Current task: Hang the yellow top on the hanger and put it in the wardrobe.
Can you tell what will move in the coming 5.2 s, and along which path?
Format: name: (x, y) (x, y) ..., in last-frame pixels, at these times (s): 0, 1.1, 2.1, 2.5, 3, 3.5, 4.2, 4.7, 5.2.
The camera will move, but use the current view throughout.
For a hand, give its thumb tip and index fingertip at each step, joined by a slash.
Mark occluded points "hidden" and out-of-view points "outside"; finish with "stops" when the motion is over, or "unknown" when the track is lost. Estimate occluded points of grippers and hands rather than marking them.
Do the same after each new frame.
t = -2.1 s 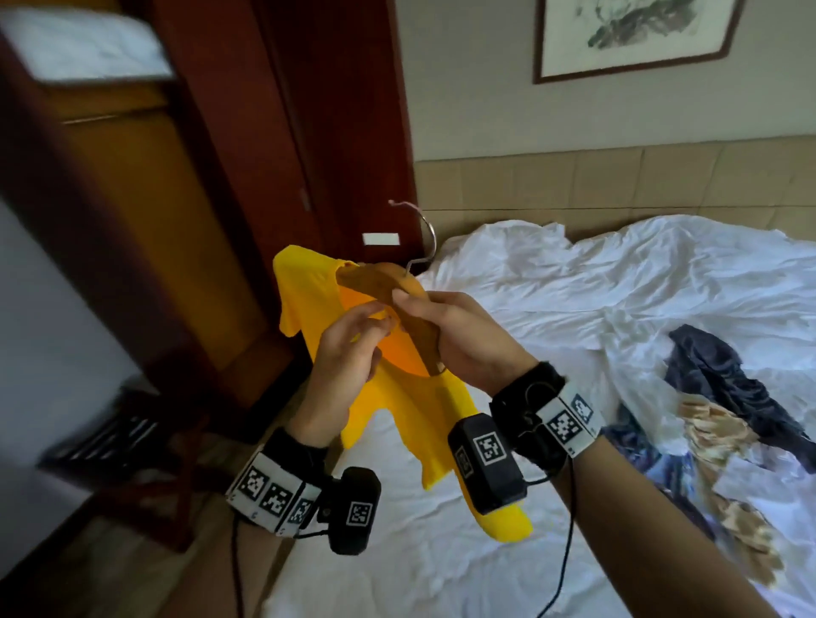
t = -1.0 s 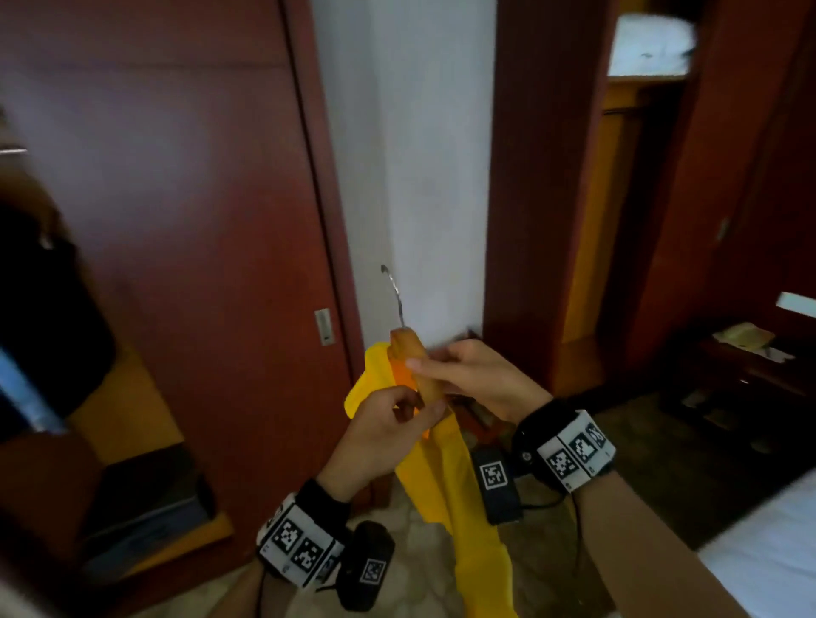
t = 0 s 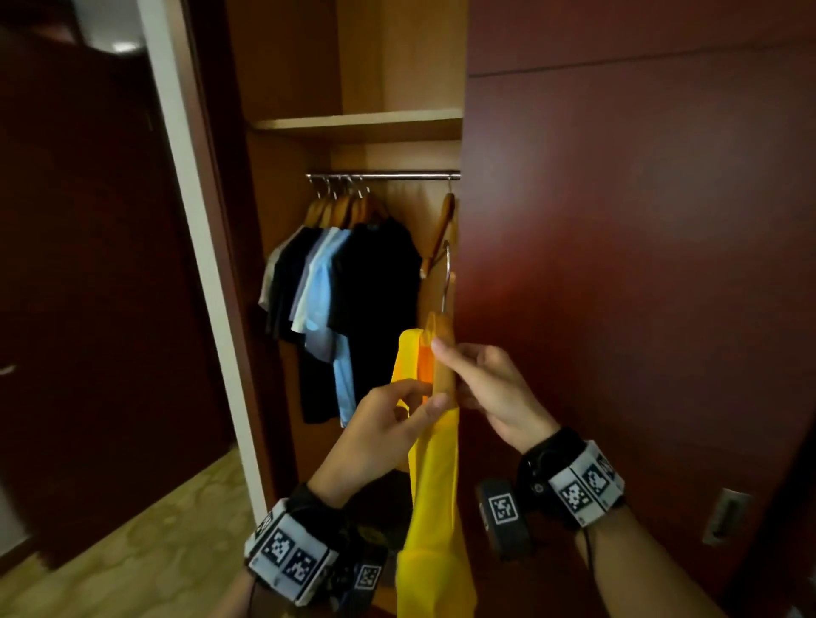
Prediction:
yellow top: (433, 491) (381, 334) (387, 322) (387, 329) (378, 331) (385, 251) (377, 303) stops
wooden hanger: (441, 334) (394, 203) (398, 213) (385, 215) stops
wooden hanger: (446, 213) (446, 213) (446, 213) (446, 213) (446, 213) (446, 213) (397, 196) (394, 186) (384, 178)
left hand: (443, 391)/(443, 394) (370, 268)/(367, 259) (372, 258)/(370, 244) (365, 260)/(367, 248) (364, 254)/(363, 252) (379, 256)/(374, 256) (418, 275)/(432, 288) (410, 254)/(425, 262) (422, 238)/(423, 246)
right hand: (433, 343)/(432, 367) (382, 199)/(398, 214) (394, 211)/(401, 218) (378, 211)/(396, 216) (373, 211)/(382, 225) (393, 215)/(409, 208) (432, 245)/(452, 240) (431, 234)/(448, 236) (426, 226)/(428, 244)

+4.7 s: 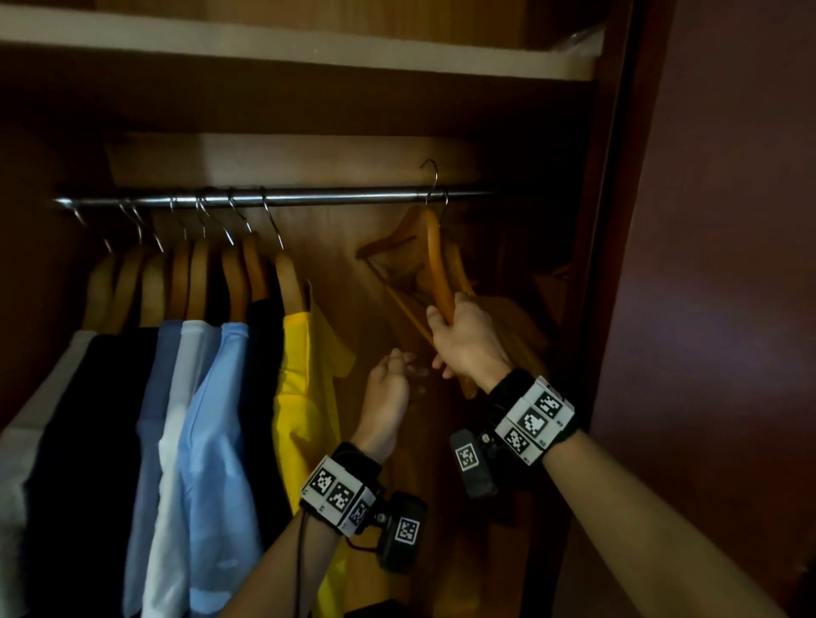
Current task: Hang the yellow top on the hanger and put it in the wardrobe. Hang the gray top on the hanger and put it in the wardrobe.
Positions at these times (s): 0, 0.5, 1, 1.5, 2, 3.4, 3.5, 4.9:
wooden hanger: (428, 232) (444, 216) (496, 293) (516, 407) outside hidden hidden hidden
left hand: (393, 346)/(417, 353) (424, 317)/(429, 332) (465, 381)/(450, 377) (453, 447)/(437, 422) outside unknown
right hand: (432, 304)/(446, 300) (471, 303)/(462, 332) (505, 295)/(496, 306) (530, 419)/(535, 457) outside unknown

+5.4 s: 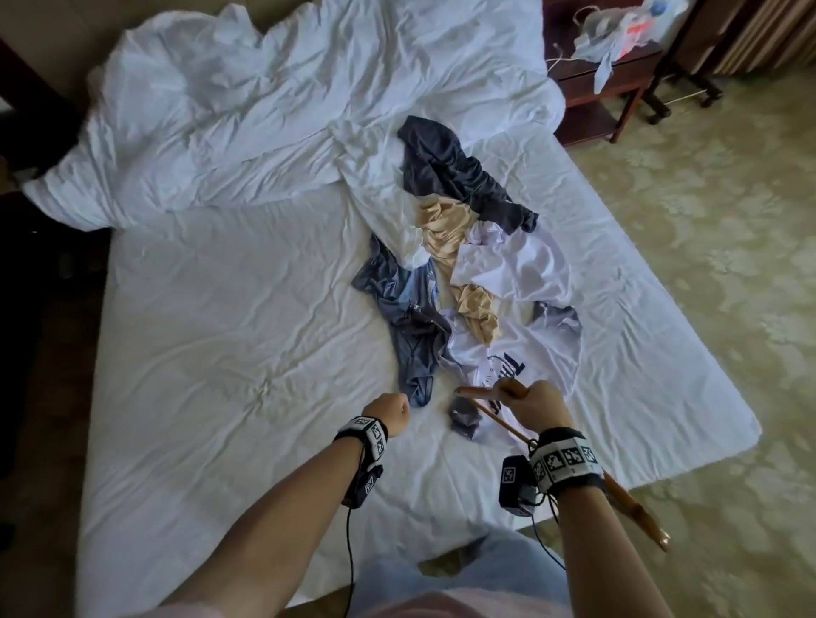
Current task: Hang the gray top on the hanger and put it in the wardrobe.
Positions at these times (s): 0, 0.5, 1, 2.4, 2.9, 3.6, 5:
wooden hanger: (509, 390) (484, 363) (462, 333) (476, 358) (496, 334) (479, 295) (325, 170)
gray-blue top: (403, 312) (403, 312) (403, 308) (404, 285) (395, 315) (357, 320) (350, 353)
left hand: (403, 407)/(401, 413) (417, 399)/(417, 407) (416, 402)/(420, 396) (386, 346)/(397, 353) (360, 289)/(386, 275) (286, 233)/(262, 211) (277, 273)/(280, 290)
right hand: (503, 386)/(519, 409) (469, 358)/(481, 363) (457, 330)/(464, 334) (460, 352)/(473, 356) (467, 352)/(474, 358) (436, 331)/(411, 277) (289, 223)/(294, 221)

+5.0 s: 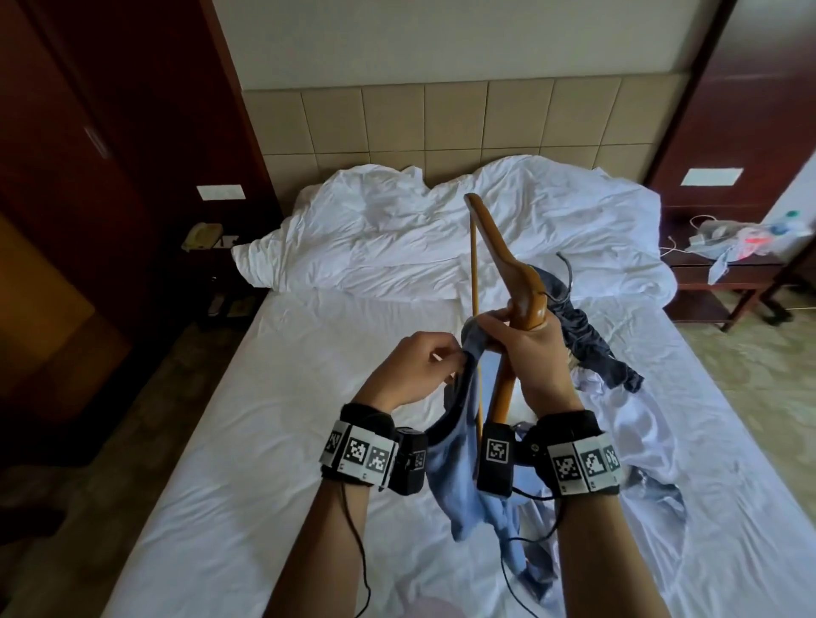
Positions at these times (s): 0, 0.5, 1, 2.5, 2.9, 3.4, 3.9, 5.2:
wooden hanger: (524, 296) (559, 284) (524, 289) (491, 335) (468, 347) (453, 341) (451, 323) (517, 296)
gray-blue top: (459, 446) (454, 401) (435, 434) (380, 473) (345, 482) (357, 437) (336, 357) (447, 347)
left hand: (463, 355)/(460, 368) (488, 310)/(482, 325) (455, 296)/(444, 311) (339, 345)/(336, 365) (307, 368)/(296, 376) (294, 350)/(291, 352) (410, 299)/(415, 316) (448, 297)/(448, 295)
right hand: (487, 323)/(487, 323) (508, 303)/(512, 296) (469, 319)/(474, 306) (477, 322)/(485, 359) (452, 340)/(476, 377) (436, 336)/(459, 371) (433, 314)/(432, 342) (515, 282)/(506, 324)

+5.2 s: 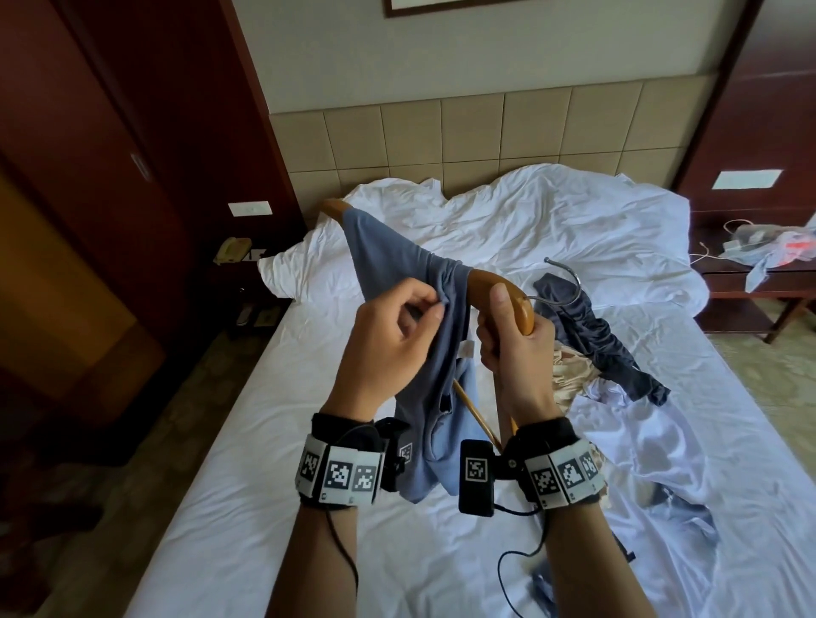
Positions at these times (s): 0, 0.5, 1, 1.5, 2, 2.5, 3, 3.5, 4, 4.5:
wooden hanger: (502, 301) (520, 297) (504, 302) (498, 297) (496, 306) (457, 324) (420, 322) (417, 346) (349, 324) (328, 312)
gray-blue top: (433, 350) (426, 334) (432, 368) (427, 346) (431, 366) (426, 414) (400, 435) (418, 442) (404, 438) (371, 420)
left hand: (434, 302)/(435, 300) (381, 285)/(379, 293) (413, 287)/(408, 292) (401, 299)/(399, 306) (348, 274)/(337, 262) (408, 282)/(398, 325) (390, 278)/(388, 320) (404, 301)/(394, 326) (319, 279)/(333, 313) (293, 276)/(317, 307)
right hand: (499, 287)/(493, 328) (528, 285)/(505, 320) (503, 291)/(490, 334) (501, 285)/(475, 320) (495, 297)/(480, 330) (449, 318)/(439, 349) (426, 327)/(429, 361) (406, 350)/(429, 375) (461, 331)/(462, 364) (408, 383)/(403, 390)

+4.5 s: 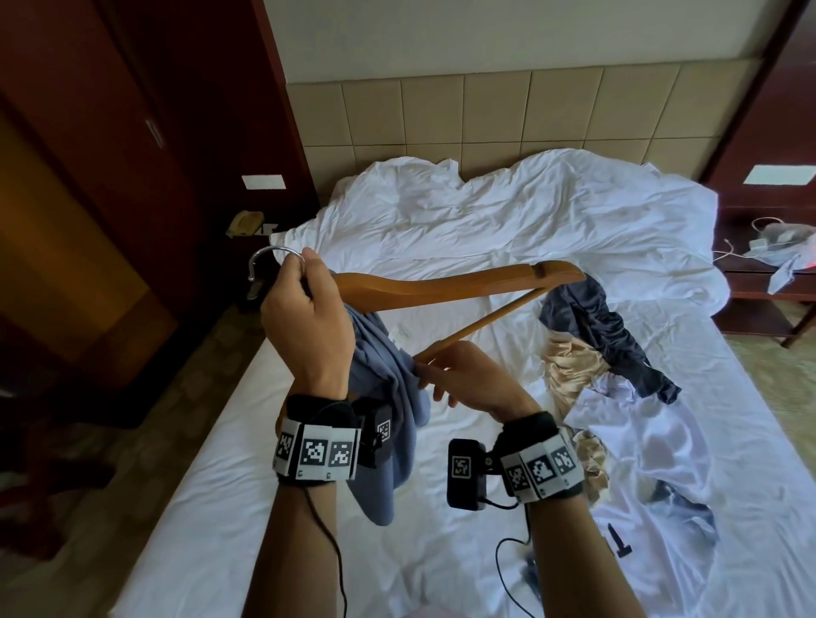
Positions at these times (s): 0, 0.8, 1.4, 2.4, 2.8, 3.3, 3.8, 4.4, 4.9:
wooden hanger: (342, 291) (331, 296) (309, 304) (363, 313) (428, 330) (404, 322) (376, 313) (389, 320) (395, 323)
gray-blue top: (380, 401) (407, 386) (411, 396) (419, 400) (447, 400) (459, 394) (433, 382) (433, 390) (431, 394)
left hand: (307, 251)/(330, 284) (294, 257)/(313, 297) (285, 272)/(295, 316) (341, 278)/(346, 310) (414, 289)/(413, 314) (403, 283)/(402, 331) (360, 272)/(372, 316) (370, 276)/(380, 316) (390, 275)/(394, 310)
right hand: (418, 367)/(412, 374) (487, 329)/(478, 326) (538, 282)/(505, 306) (483, 325)/(494, 336) (452, 305)/(443, 330) (461, 300)/(438, 303) (487, 316)/(478, 321) (438, 320)/(426, 285) (459, 349)/(465, 344)

